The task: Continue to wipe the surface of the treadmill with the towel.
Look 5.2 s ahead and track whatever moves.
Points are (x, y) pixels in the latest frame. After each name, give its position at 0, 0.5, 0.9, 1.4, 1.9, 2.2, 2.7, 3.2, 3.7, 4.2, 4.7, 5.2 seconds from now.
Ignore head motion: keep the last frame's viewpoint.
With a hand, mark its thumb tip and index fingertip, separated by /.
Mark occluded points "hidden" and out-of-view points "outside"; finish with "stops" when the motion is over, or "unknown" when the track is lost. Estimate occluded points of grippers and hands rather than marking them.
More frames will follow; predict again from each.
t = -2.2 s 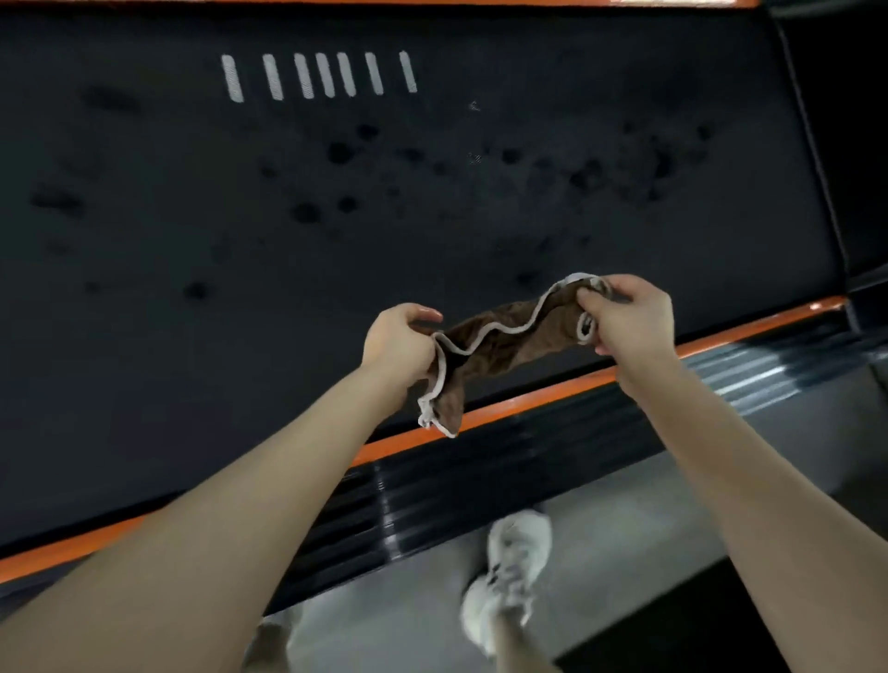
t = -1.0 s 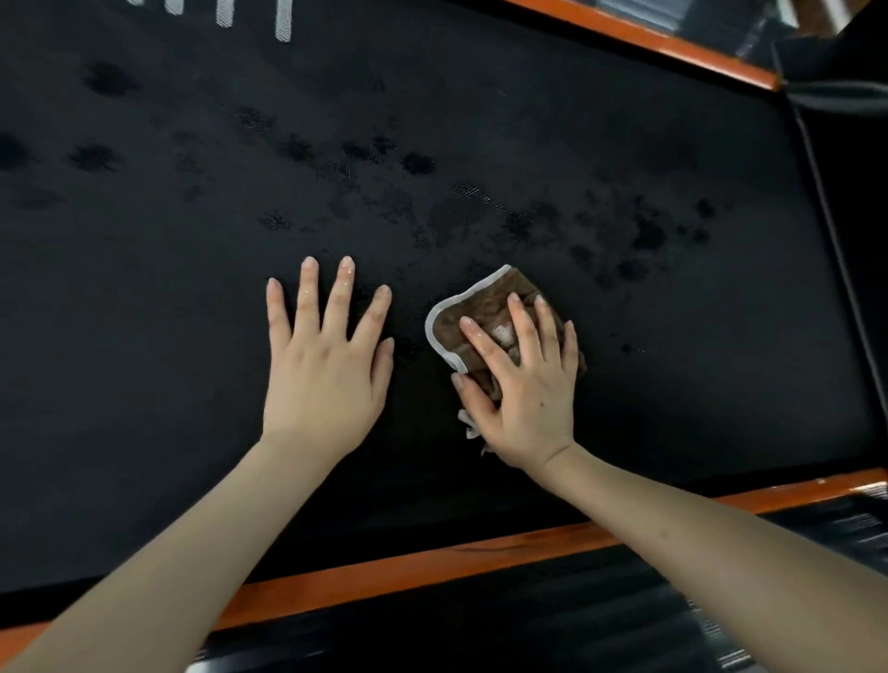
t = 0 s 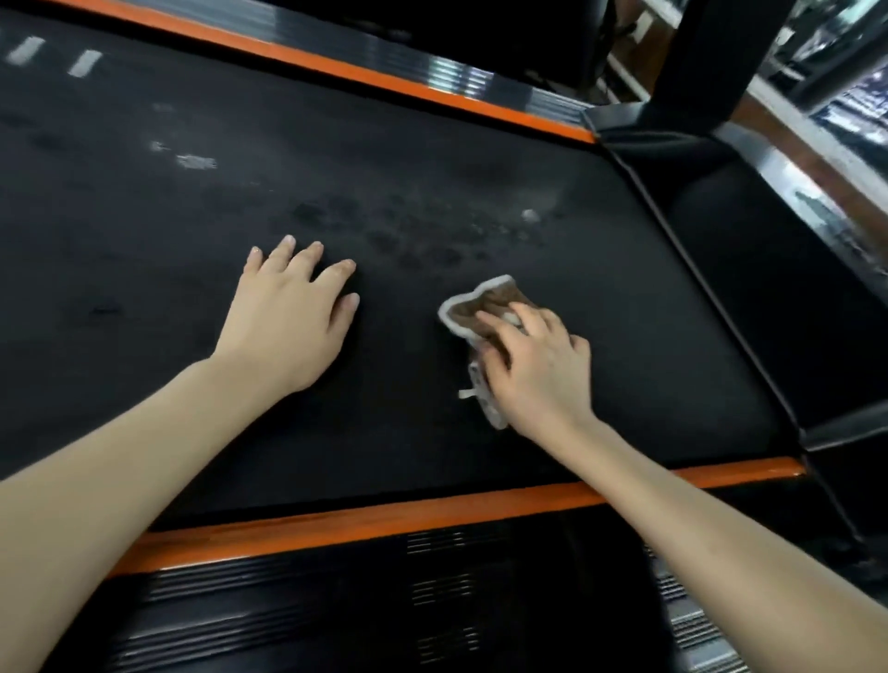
brown towel with white trim: (497, 322) (696, 361) (685, 350) (668, 296) (622, 225) (595, 178) (576, 168) (589, 211) (593, 185) (592, 218) (635, 266) (668, 292)
left hand: (353, 291)/(347, 252) (551, 327)/(547, 287) (545, 327)/(541, 287) (556, 258)/(547, 227) (537, 208)/(532, 180) (546, 204)/(535, 180) (545, 203)/(535, 180) (547, 202)/(533, 182) (540, 205)/(532, 182) (544, 203)/(531, 181) (534, 206)/(531, 181) (535, 209)/(530, 183)
right hand: (484, 340)/(480, 314) (678, 362)/(687, 339) (663, 346)/(654, 326) (650, 286)/(647, 273) (607, 208)/(607, 205) (588, 157)/(587, 169) (569, 156)/(570, 161) (589, 227)/(572, 206) (580, 179)/(569, 172) (582, 216)/(566, 207) (620, 265)/(607, 255) (651, 290)/(637, 279)

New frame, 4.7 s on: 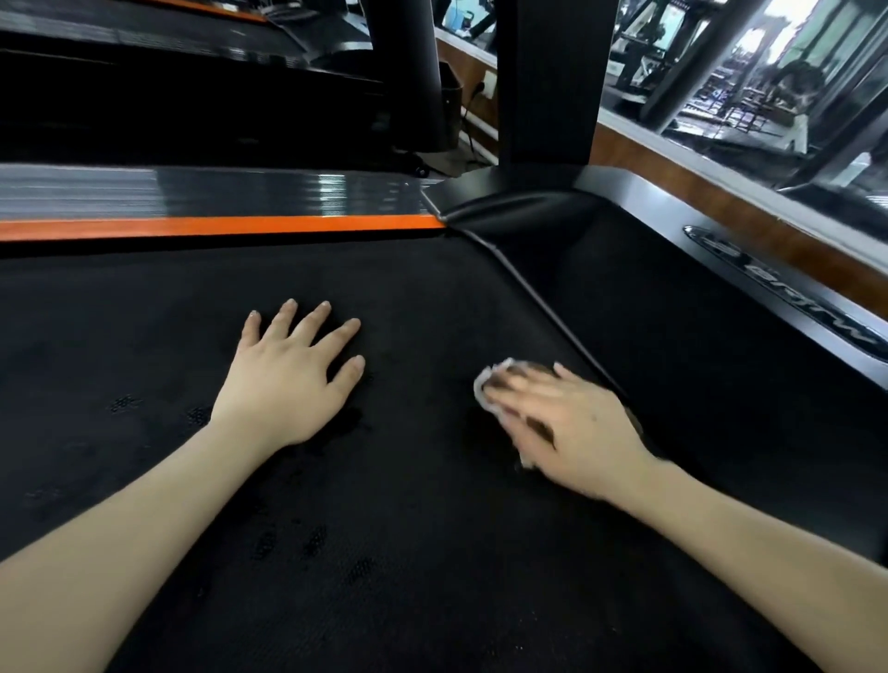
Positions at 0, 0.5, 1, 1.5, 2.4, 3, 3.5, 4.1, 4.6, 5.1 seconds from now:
brown towel with white trim: (524, 402) (581, 431) (478, 310) (419, 269) (370, 262) (312, 404) (319, 356) (297, 591) (441, 565) (643, 522)
left hand: (361, 353)/(356, 309) (364, 355)/(357, 312) (243, 329)/(228, 291) (242, 326)/(232, 286) (232, 322)/(231, 282) (235, 325)/(231, 289) (58, 595)/(70, 544) (27, 671)/(33, 569) (45, 652)/(30, 554) (36, 663)/(22, 567)
right hand: (502, 412)/(486, 389) (556, 440)/(536, 412) (448, 305)/(449, 309) (388, 253)/(393, 257) (342, 277)/(354, 269) (288, 470)/(284, 405) (287, 364)/(286, 330) (266, 650)/(268, 554) (420, 592)/(399, 539) (619, 531)/(613, 495)

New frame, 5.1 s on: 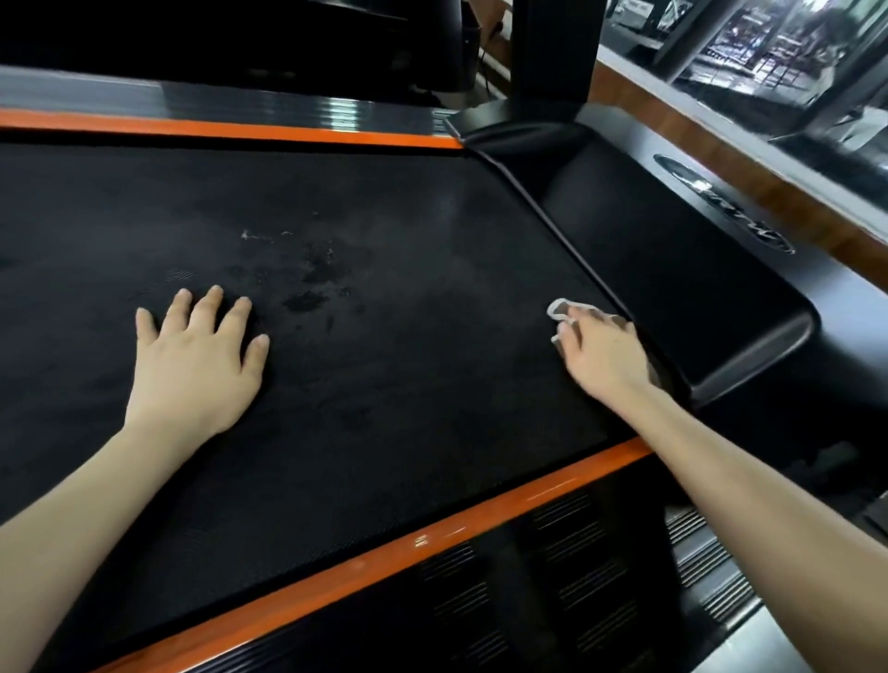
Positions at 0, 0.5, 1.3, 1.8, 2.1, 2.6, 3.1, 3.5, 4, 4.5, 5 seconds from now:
brown towel with white trim: (583, 326) (581, 351) (469, 295) (410, 266) (302, 337) (372, 239) (298, 306) (304, 248) (354, 228) (337, 214) (305, 192)
left hand: (258, 339)/(236, 305) (262, 338)/(236, 300) (264, 336)/(240, 298) (255, 329)/(244, 287) (252, 329)/(245, 295) (228, 263)/(222, 234) (225, 263)/(229, 234) (230, 267)/(228, 234) (229, 259)/(227, 236) (225, 240)/(218, 208) (215, 233)/(217, 212)
right hand: (567, 327)/(567, 316) (561, 304)/(555, 316) (452, 295)/(457, 291) (405, 269)/(398, 257) (295, 366)/(283, 347) (364, 233)/(363, 223) (287, 332)/(288, 330) (290, 255)/(298, 252) (343, 237)/(351, 232) (332, 212)/(343, 209) (296, 194)/(307, 197)

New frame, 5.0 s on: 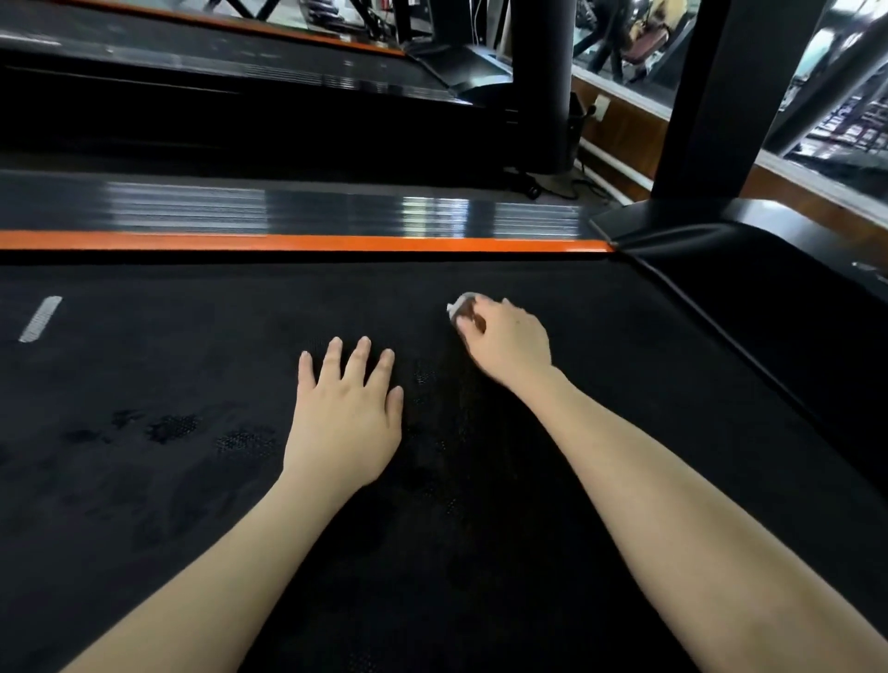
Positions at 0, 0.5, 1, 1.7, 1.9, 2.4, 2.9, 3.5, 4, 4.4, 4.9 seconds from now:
brown towel with white trim: (468, 314) (495, 273) (456, 281) (436, 273) (440, 288) (498, 452) (595, 622) (635, 619) outside outside (442, 584)
left hand: (400, 384)/(386, 344) (394, 392)/(375, 374) (392, 391)/(375, 374) (391, 391)/(376, 372) (392, 387)/(378, 372) (384, 380)/(381, 343) (433, 577)/(400, 522) outside/(398, 565) outside/(288, 594) outside/(245, 562) outside/(254, 559)
right hand: (462, 318)/(466, 316) (494, 273)/(497, 282) (454, 284)/(450, 247) (406, 280)/(396, 275) (421, 295)/(419, 276) (496, 485)/(471, 452) outside/(563, 611) (643, 668)/(588, 592) outside outside (402, 627)/(391, 608)

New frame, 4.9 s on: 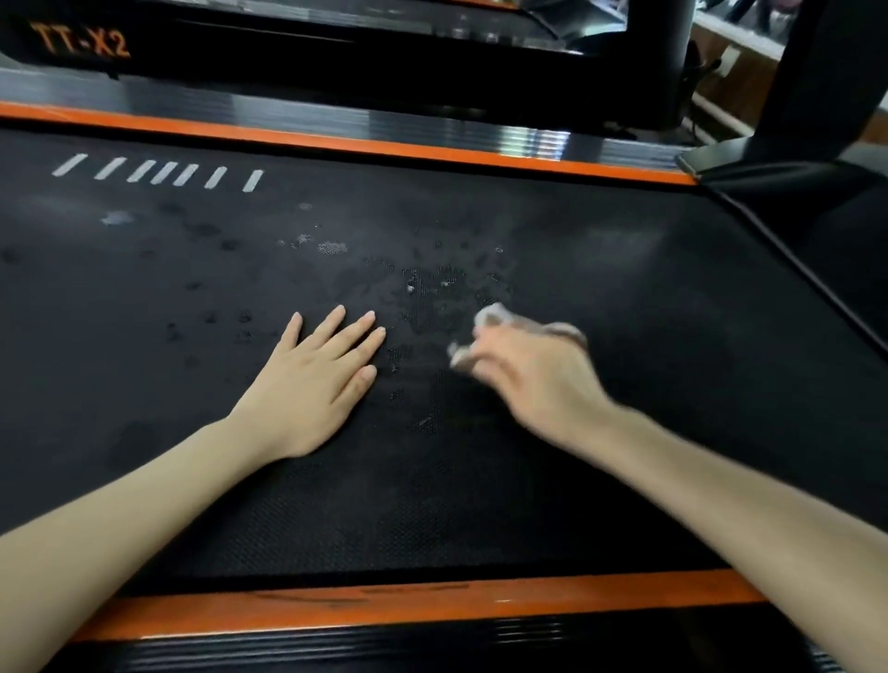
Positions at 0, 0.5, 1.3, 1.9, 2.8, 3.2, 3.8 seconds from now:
brown towel with white trim: (499, 340) (467, 387) (467, 335) (480, 295) (434, 236) (458, 223) (442, 210)
left hand: (372, 365)/(382, 320) (375, 366)/(383, 319) (388, 316)/(368, 276) (388, 241)/(380, 218) (382, 244)/(377, 234) (381, 250)/(373, 244) (381, 251)/(373, 243)
right hand: (472, 354)/(464, 355) (454, 416)/(435, 378) (479, 353)/(458, 342) (474, 316)/(465, 303) (437, 241)/(432, 242) (459, 250)/(445, 242) (438, 233)/(432, 205)

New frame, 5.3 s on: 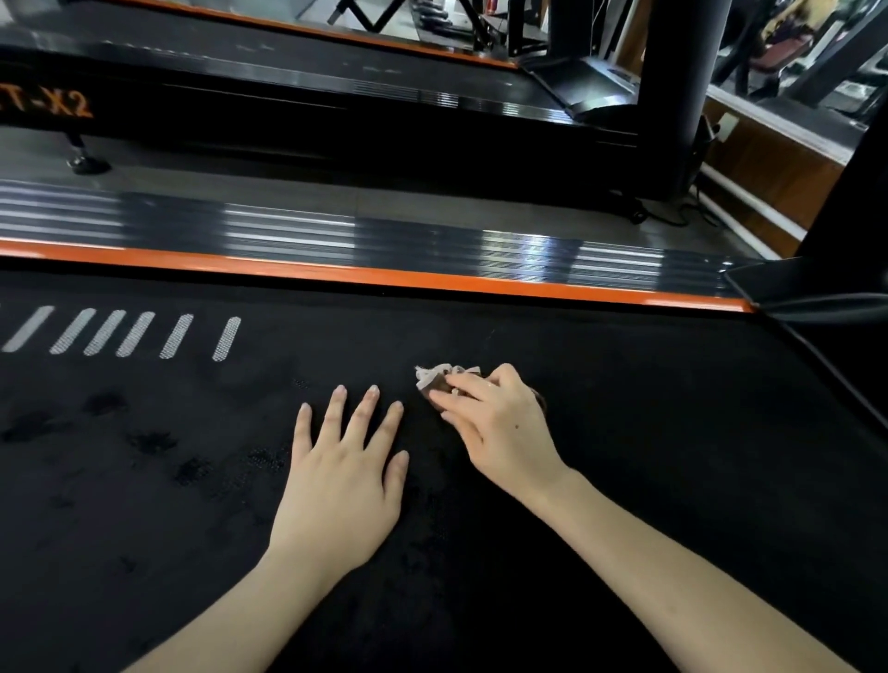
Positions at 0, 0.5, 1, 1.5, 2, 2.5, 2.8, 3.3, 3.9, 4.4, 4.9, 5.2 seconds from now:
brown towel with white trim: (447, 387) (447, 340) (457, 524) (454, 578) (459, 633) outside outside (381, 540) (389, 450) (388, 432) (339, 457) (406, 341)
left hand: (399, 454)/(385, 417) (398, 450)/(386, 415) (399, 453)/(387, 415) (396, 446)/(391, 401) outside/(260, 648) outside outside outside outside (231, 490)/(213, 435) (233, 490)/(215, 443) (231, 487)/(212, 443)
right hand: (449, 404)/(435, 387) (456, 350)/(442, 338) (480, 531)/(449, 522) (475, 597)/(438, 578) (491, 659)/(451, 629) outside outside (396, 568)/(370, 542) (410, 466)/(390, 446) (414, 442)/(390, 425) (362, 466)/(337, 463) (414, 350)/(395, 341)

